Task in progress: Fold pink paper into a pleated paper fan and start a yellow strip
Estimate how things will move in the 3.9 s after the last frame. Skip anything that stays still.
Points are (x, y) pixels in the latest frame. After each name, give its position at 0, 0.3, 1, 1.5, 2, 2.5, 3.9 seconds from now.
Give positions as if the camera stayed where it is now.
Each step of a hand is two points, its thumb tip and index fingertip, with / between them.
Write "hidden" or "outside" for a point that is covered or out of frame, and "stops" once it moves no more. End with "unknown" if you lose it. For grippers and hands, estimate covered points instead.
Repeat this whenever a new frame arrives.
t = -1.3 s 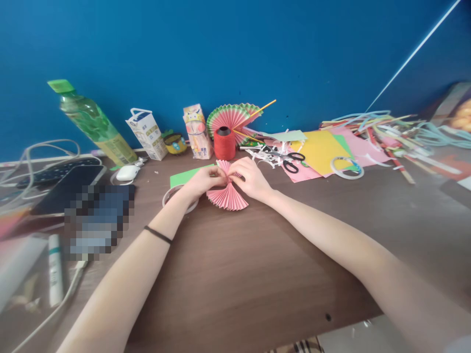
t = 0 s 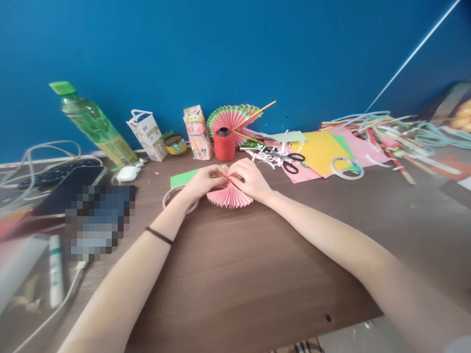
left hand: (231, 181)/(227, 178) (232, 178)/(226, 178) (231, 178)/(225, 177) (230, 177)/(226, 178) (225, 175)/(223, 177) (221, 173)/(220, 175) (225, 177)/(222, 178)

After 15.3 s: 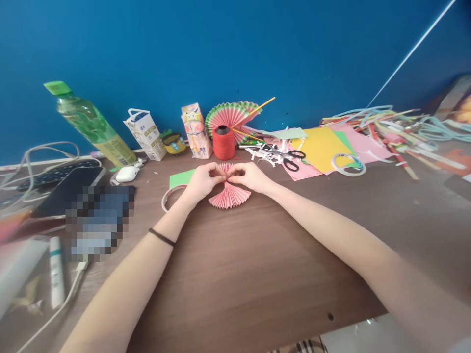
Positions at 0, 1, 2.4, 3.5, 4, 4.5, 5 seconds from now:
right hand: (228, 181)/(226, 179) (228, 178)/(229, 180) (236, 181)/(235, 182) (228, 180)/(234, 184) (231, 180)/(236, 185) (228, 177)/(230, 180) (227, 176)/(227, 177)

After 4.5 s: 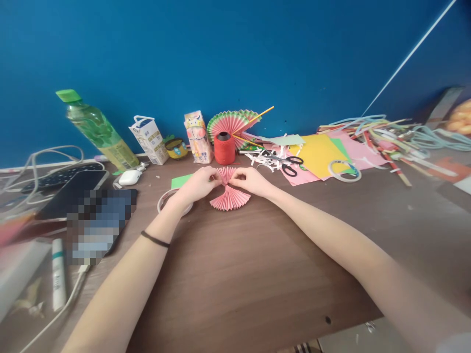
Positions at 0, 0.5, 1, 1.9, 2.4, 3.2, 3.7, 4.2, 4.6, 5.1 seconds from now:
black-handled scissors: (283, 162) (283, 162) (283, 162) (283, 162) (283, 162) (281, 162) (283, 162) (286, 157) (289, 149) (256, 175)
right hand: (229, 182)/(231, 185) (228, 181)/(228, 182) (230, 180)/(229, 184) (228, 179)/(228, 181) (229, 174)/(229, 172) (292, 171)/(283, 165) (297, 171)/(286, 161) (296, 164)/(287, 158) (293, 155)/(289, 151) (261, 183)/(255, 178)

